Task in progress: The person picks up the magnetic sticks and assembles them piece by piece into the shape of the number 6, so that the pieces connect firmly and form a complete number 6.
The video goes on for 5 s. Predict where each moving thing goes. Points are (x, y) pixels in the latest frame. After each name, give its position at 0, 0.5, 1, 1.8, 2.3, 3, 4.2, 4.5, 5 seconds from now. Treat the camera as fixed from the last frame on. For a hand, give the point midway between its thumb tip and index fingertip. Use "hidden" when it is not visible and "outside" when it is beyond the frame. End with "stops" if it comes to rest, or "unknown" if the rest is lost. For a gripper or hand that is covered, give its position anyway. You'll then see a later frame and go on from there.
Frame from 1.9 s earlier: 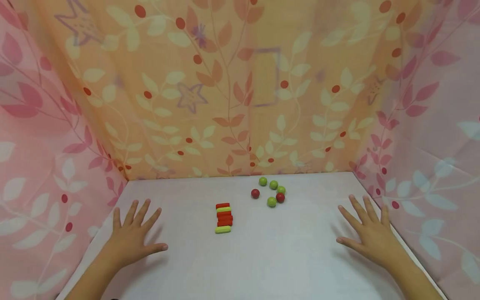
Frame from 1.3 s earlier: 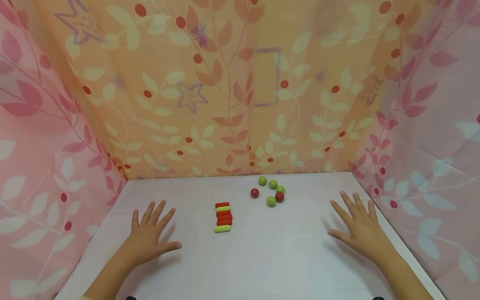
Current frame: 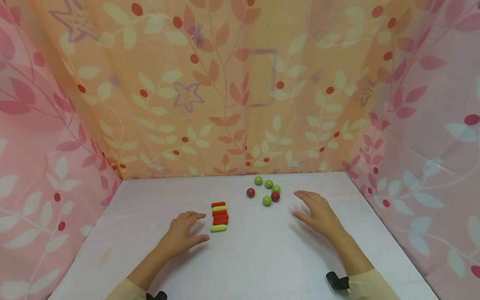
yellow-green magnetic stick: (219, 227) (219, 227) (219, 227) (219, 228) (218, 228) (222, 223) (261, 210) (265, 210) (268, 213)
green magnetic ball: (267, 201) (267, 201) (267, 201) (267, 201) (265, 202) (266, 204) (279, 214) stops
left hand: (205, 228) (209, 230) (212, 232) (213, 232) (213, 232) (216, 227) (256, 211) (260, 211) (262, 214)
right hand: (294, 205) (283, 203) (274, 202) (267, 201) (264, 203) (265, 204) (278, 215) stops

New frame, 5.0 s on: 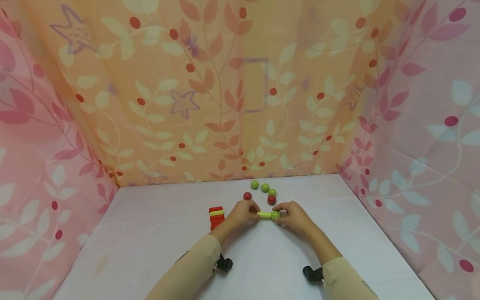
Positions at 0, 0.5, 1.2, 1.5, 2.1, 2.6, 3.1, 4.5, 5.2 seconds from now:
red magnetic ball: (247, 196) (247, 196) (247, 196) (247, 196) (248, 196) (249, 197) (250, 203) (252, 217) (251, 217)
left hand: (259, 216) (259, 217) (257, 211) (249, 195) (246, 195) (248, 199) (250, 204) (251, 218) (231, 217)
right hand: (274, 217) (268, 215) (266, 217) stops

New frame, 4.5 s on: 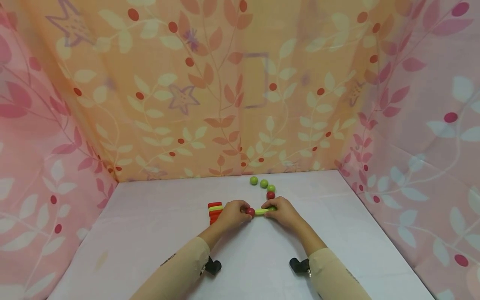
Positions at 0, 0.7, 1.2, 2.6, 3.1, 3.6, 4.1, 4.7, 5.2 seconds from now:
red magnetic stick: (219, 221) (219, 221) (219, 221) (222, 225) (223, 227) (225, 225) (227, 223) (235, 223) (240, 223)
left hand: (250, 214) (230, 213) (215, 220) (216, 227) (218, 229) (219, 228) (221, 226) (229, 227) (235, 226)

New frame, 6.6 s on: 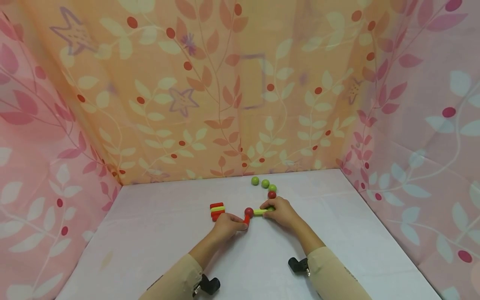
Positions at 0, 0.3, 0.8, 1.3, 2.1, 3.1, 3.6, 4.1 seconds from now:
red magnetic ball: (271, 195) (271, 195) (271, 195) (271, 195) (272, 196) (270, 198) (267, 198) (261, 214)
right hand: (262, 213) (262, 213) (262, 214) (264, 208) (273, 196) (270, 199) (267, 200) (261, 215)

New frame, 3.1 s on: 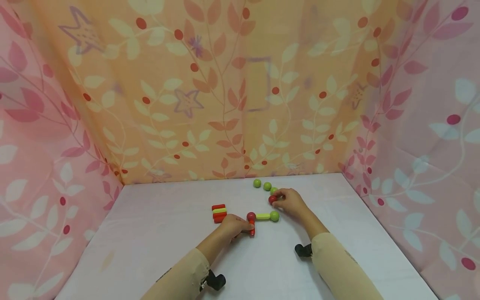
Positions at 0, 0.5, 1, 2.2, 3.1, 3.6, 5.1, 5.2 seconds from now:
red magnetic ball: (273, 200) (270, 201) (264, 216) (257, 235) (253, 233) stops
left hand: (250, 229) (250, 229) (249, 227) (248, 223) (249, 222) (248, 221) (219, 217) (218, 218)
right hand: (272, 201) (270, 202) (263, 218) (257, 236) (253, 233) stops

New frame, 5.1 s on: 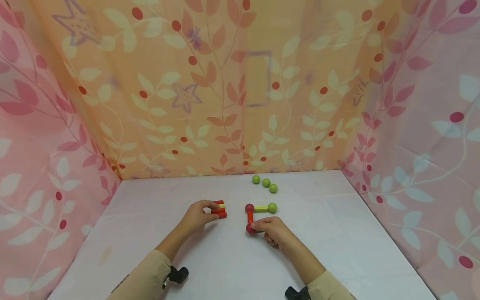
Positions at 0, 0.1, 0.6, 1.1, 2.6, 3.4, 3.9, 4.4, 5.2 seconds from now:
red magnetic ball: (251, 228) (251, 229) (251, 228) (251, 228) (247, 226) (245, 223) stops
red magnetic stick: (221, 216) (221, 216) (221, 216) (221, 217) (230, 229) (239, 233) stops
left hand: (217, 214) (216, 214) (217, 217) (218, 220) (227, 232) (236, 237) (241, 238) stops

